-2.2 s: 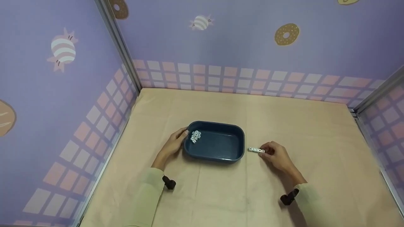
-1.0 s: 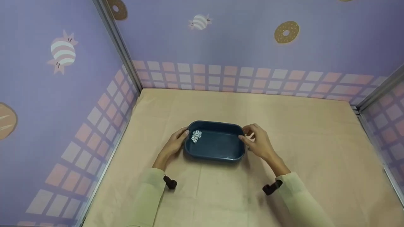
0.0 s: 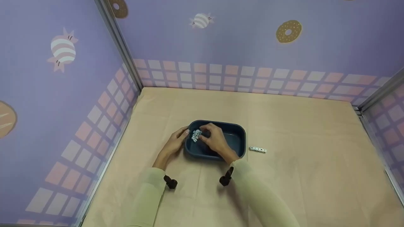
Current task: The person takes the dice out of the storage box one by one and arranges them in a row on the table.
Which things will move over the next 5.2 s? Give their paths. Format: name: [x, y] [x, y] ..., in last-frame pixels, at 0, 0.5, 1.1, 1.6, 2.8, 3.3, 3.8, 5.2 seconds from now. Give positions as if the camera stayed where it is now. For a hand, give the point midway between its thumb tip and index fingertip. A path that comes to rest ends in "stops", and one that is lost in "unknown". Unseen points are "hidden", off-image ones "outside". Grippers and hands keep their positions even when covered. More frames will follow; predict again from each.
small white die: hidden hidden hidden [201, 140] [239, 138] [266, 146] [268, 152] [268, 151]
right hand: [198, 130] [196, 135] [196, 135] [198, 138] [236, 136] [263, 144] [266, 150] [263, 143]

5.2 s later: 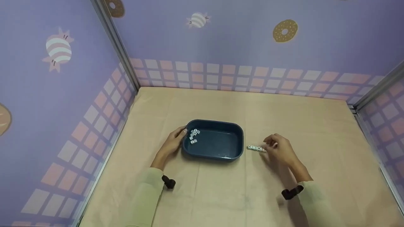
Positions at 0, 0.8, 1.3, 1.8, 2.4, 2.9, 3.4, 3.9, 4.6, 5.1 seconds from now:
small white die: hidden hidden hidden hidden hidden [195, 142] [195, 142] [195, 142] [206, 136] [249, 133]
right hand: [261, 142] [209, 135] [192, 135] [190, 138] [191, 138] [192, 139] [192, 140] [192, 140] [202, 134] [245, 132]

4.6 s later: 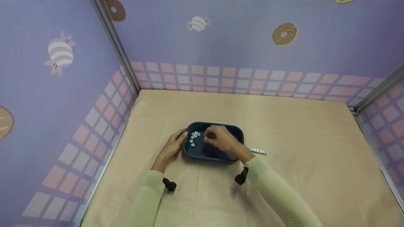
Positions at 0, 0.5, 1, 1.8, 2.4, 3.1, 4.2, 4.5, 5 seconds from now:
small white die: [206, 138] [249, 136] [269, 149] [269, 153] [269, 153] hidden [269, 153] stops
right hand: [202, 136] [245, 134] [266, 147] [265, 152] [264, 151] [258, 141] [191, 139] [190, 142] [190, 144]

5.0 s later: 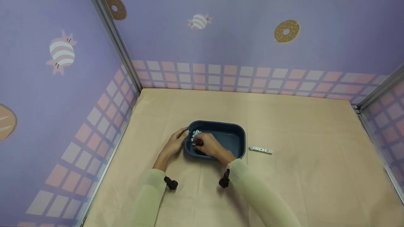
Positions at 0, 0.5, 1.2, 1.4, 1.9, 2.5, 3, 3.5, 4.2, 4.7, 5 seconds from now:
small white die: [194, 144] [194, 144] [203, 146] [218, 142] [267, 139] [275, 152] stops
right hand: [192, 143] [191, 142] [201, 143] [215, 140] [262, 138] [271, 151] [270, 149] [268, 149] [270, 147] [248, 137] [220, 136]

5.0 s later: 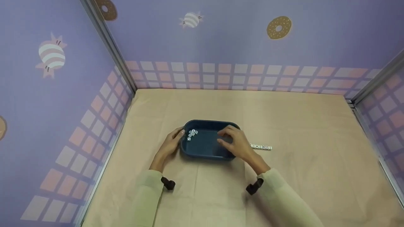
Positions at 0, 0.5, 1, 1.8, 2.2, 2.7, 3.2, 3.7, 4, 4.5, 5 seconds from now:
small white die: [189, 139] [189, 139] [189, 140] [190, 142] [189, 143] [198, 145] [236, 141] [273, 144] [278, 148] [274, 147] [273, 147]
right hand: [215, 135] [191, 129] [186, 135] [187, 139] [187, 140] [196, 143] [233, 139] [269, 142] [274, 146] [270, 146] [269, 145]

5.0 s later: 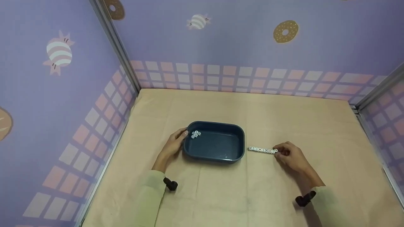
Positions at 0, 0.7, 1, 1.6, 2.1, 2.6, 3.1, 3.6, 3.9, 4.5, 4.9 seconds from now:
right hand: [272, 149] [271, 150] [271, 149] [270, 150] [270, 149] [269, 136] [226, 126] [198, 127] [196, 129] [196, 130] [195, 133]

